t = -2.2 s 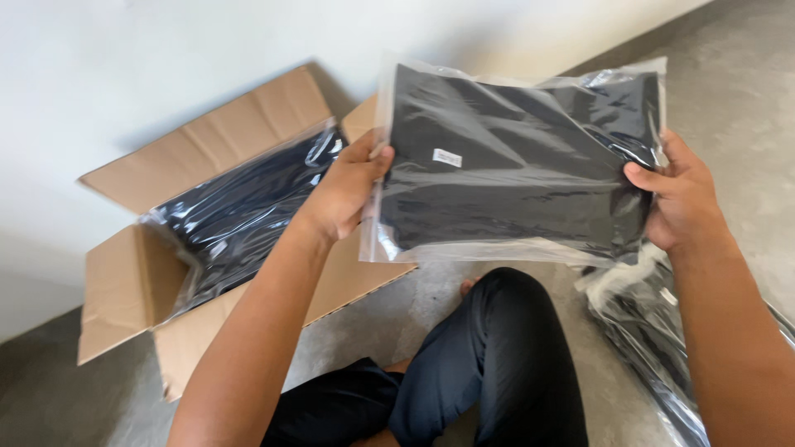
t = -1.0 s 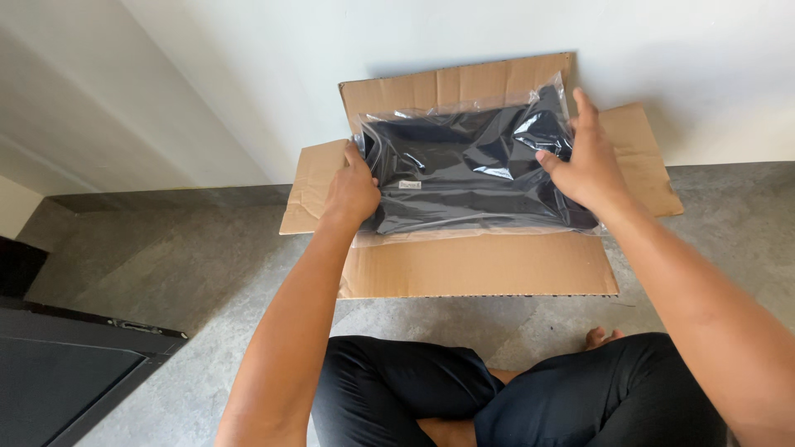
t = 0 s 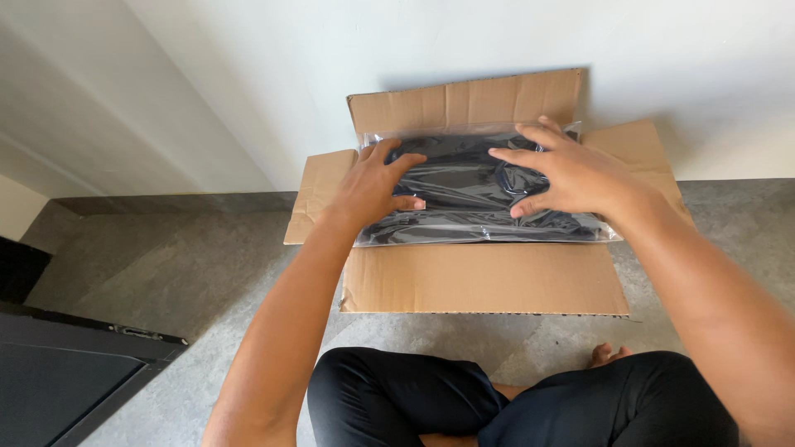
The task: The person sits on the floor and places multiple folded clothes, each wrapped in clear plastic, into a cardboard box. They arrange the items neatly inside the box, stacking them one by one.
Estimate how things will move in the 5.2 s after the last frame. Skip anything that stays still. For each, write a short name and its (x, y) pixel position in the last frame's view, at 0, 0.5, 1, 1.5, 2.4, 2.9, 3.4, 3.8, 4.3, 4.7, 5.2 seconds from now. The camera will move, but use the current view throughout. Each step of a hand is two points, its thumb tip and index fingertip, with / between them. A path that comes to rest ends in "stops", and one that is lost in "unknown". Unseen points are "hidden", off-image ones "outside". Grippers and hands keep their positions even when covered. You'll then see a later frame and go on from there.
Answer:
left hand: (423, 205)/(419, 158) (411, 236)/(424, 173) (407, 235)/(422, 176) (405, 233)/(423, 177) (426, 219)/(433, 197) (428, 201)/(417, 228) (590, 207)/(585, 210) outside (771, 444)/(791, 420) (748, 427)/(767, 431) outside/(764, 430)
right hand: (508, 221)/(501, 156) (513, 249)/(500, 171) (511, 254)/(496, 176) (514, 232)/(501, 174) (555, 216)/(540, 192) (558, 248)/(557, 235) (731, 261)/(708, 244) outside outside outside outside

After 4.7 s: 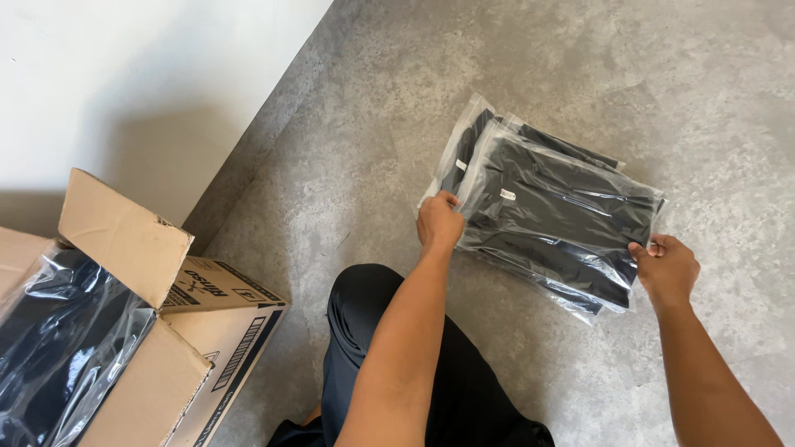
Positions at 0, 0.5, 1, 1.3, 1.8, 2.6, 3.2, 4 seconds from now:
black folded garment in clear plastic bag: (562, 214) (556, 223) (558, 231) (560, 226) (512, 184) (69, 287) outside outside
left hand: (449, 217)/(458, 207) (478, 192)/(462, 202) (464, 211)/(474, 192) (462, 210)/(476, 191) (405, 169)/(413, 133) outside outside outside/(16, 445)
right hand: (632, 243)/(651, 239) (628, 231)/(619, 237) (624, 242)/(627, 217) (631, 241)/(634, 213) (593, 193)/(599, 150) (272, 173)/(216, 97) (102, 265)/(5, 231) (119, 343)/(99, 317)

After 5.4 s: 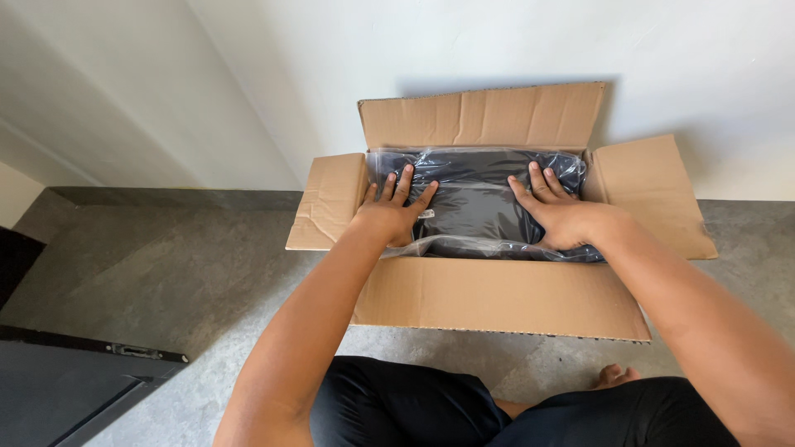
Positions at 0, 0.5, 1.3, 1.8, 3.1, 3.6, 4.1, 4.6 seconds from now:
black folded garment in clear plastic bag: (479, 206) (481, 203) (485, 202) (492, 200) (536, 203) stops
left hand: (399, 235)/(429, 186) (404, 233)/(431, 184) (419, 211)/(432, 209) (432, 201)/(436, 189) outside outside/(732, 440) outside/(751, 443) (794, 432)/outside
right hand: (522, 255)/(513, 182) (504, 250)/(487, 234) (540, 217)/(520, 206) (561, 208)/(545, 186) outside outside outside outside

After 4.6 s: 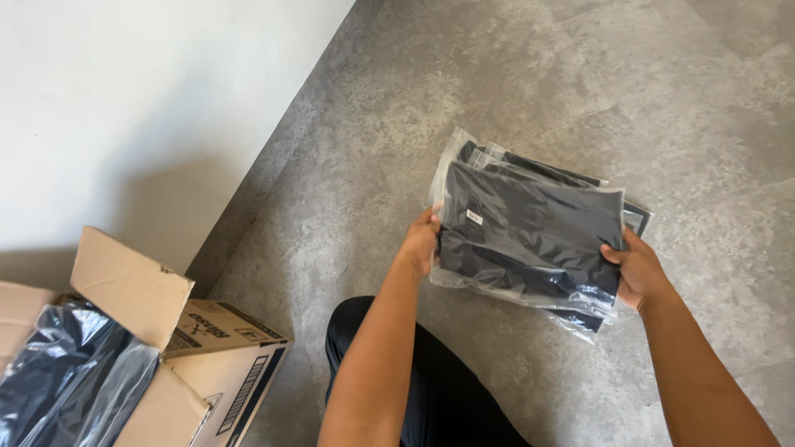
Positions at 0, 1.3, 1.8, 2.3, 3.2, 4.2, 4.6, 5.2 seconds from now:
navy folded garment in clear plastic bag: (528, 236) (67, 315) outside outside (77, 398) (57, 413) (22, 434) outside
left hand: (433, 218)/(441, 204) outside outside outside outside/(54, 442) outside/(8, 438) outside (204, 287)/(167, 271)
right hand: (602, 248)/(606, 225) (209, 199)/(173, 173) (77, 303)/(25, 294) (59, 326)/outside (180, 367)/(109, 327) (174, 372)/(99, 335) (98, 399)/(76, 349) (268, 216)/(249, 196)

